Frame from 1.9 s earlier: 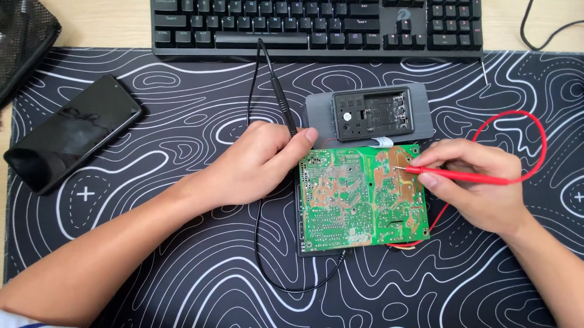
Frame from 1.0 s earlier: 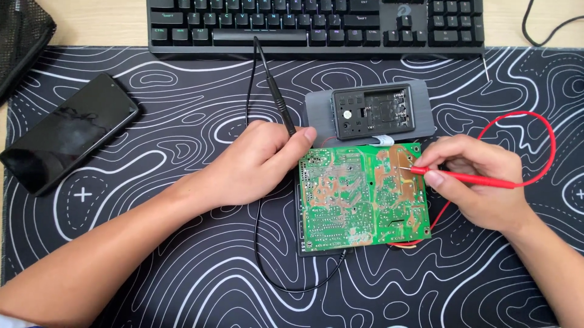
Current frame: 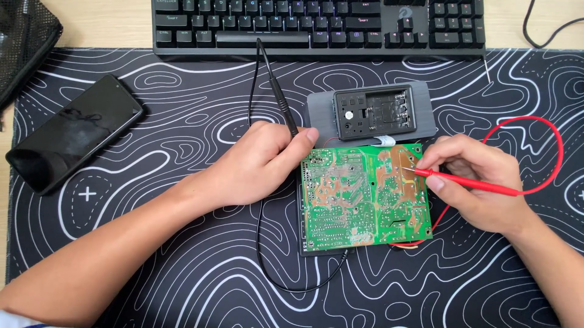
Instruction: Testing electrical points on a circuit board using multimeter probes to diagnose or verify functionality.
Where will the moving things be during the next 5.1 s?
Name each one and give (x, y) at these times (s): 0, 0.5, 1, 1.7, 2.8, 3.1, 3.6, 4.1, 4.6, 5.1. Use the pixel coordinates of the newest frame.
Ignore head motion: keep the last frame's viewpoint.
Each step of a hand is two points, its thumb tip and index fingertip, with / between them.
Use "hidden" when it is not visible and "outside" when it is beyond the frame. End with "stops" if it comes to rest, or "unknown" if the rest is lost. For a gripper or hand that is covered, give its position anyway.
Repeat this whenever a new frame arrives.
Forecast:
red multimeter probe: (464, 181) (464, 182) (465, 183) (460, 181) (460, 204) (459, 203) (459, 204) (464, 204) stops
left hand: (314, 133)/(267, 161) (315, 133)/(267, 161) (315, 133)/(267, 159) (316, 131)/(276, 172) (315, 135)/(268, 163) (316, 132)/(280, 177) (314, 129)/(285, 177) (315, 132)/(285, 178) (313, 133)/(271, 165) (308, 115)/(271, 139)
right hand: (429, 177)/(423, 166) (430, 178)/(423, 167) (430, 179)/(423, 168) (425, 177)/(421, 167) (422, 196)/(415, 193) (421, 196)/(414, 193) (421, 197)/(413, 191) (424, 197)/(418, 195) stops

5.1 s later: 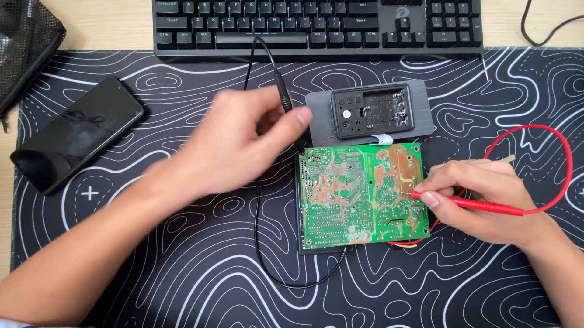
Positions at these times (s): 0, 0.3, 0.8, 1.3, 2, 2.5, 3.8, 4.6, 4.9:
black multimeter probe: (287, 103) (320, 112) (320, 112) (320, 112) (321, 106) (319, 107) (287, 108) (284, 107) (278, 107)
left hand: (306, 115)/(270, 138) (281, 122)/(219, 186) (294, 115)/(296, 149) (292, 107)/(301, 122) (312, 129)/(306, 138) (316, 136)/(307, 152) (306, 135)/(291, 158) (303, 128)/(281, 150) (301, 128)/(301, 145)

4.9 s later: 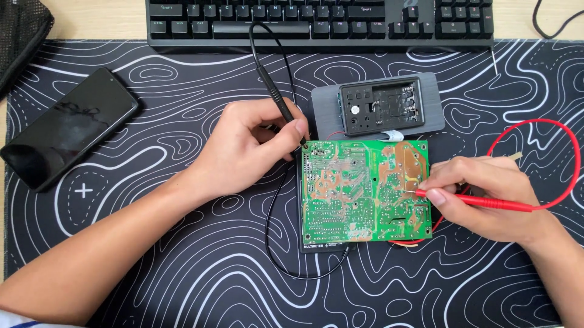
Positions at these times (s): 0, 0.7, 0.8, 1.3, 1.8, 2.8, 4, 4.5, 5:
black multimeter probe: (278, 101) (275, 105) (276, 104) (276, 103) (272, 106) (274, 104) (273, 112) (273, 124) (278, 135)
left hand: (302, 123)/(303, 141) (302, 125)/(271, 149) (302, 124)/(274, 152) (303, 123)/(289, 160) (301, 127)/(283, 151) (303, 123)/(278, 151) (300, 134)/(270, 161) (300, 134)/(278, 147) (304, 140)/(278, 152)

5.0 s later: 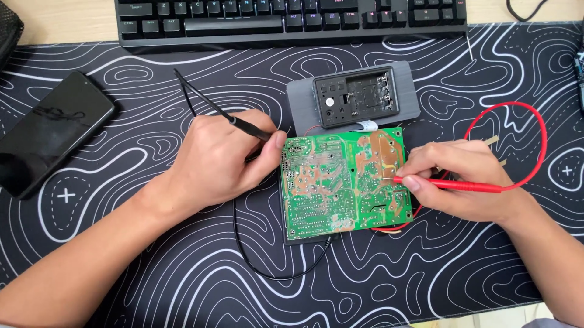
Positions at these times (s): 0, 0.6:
red multimeter probe: (447, 184) (445, 168)
black multimeter probe: (252, 130) (256, 105)
left hand: (278, 134)/(254, 148) (279, 133)/(228, 160)
right hand: (406, 179)/(404, 179) (403, 175)/(407, 166)

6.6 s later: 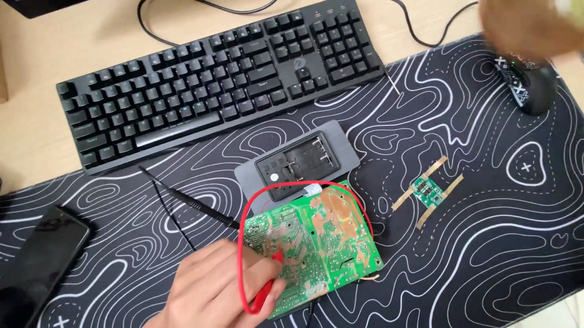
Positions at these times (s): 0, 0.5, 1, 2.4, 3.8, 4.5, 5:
red multimeter probe: (266, 284) (269, 290) (276, 263) (368, 201) (368, 199) (359, 212) (357, 211)
black multimeter probe: (206, 210) (206, 210) (206, 210) (230, 195) (196, 223) stops
left hand: (280, 276)/(276, 271) (285, 285)/(276, 278) (281, 272)/(274, 260) (247, 229)/(232, 279) (234, 217)/(240, 262) (233, 219)/(239, 256) (233, 219)/(239, 257)

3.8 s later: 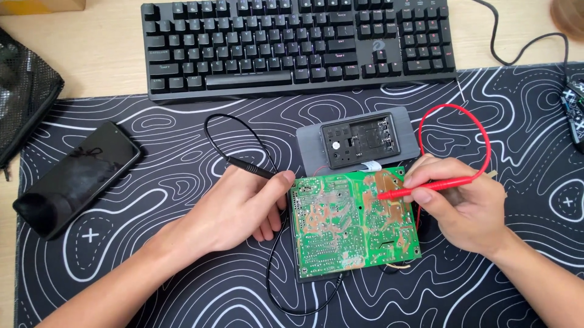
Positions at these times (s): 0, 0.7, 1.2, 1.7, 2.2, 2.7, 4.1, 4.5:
red multimeter probe: (424, 188) (416, 197) (413, 196) (405, 197) (420, 191) (425, 189) (432, 178) (424, 173)
right hand: (417, 194)/(409, 184) (408, 202)/(400, 193) (405, 201)/(394, 192) (399, 202)/(390, 187) (415, 191)/(403, 185) (419, 189)/(407, 186) (423, 174)/(417, 172) (418, 171)/(410, 167)

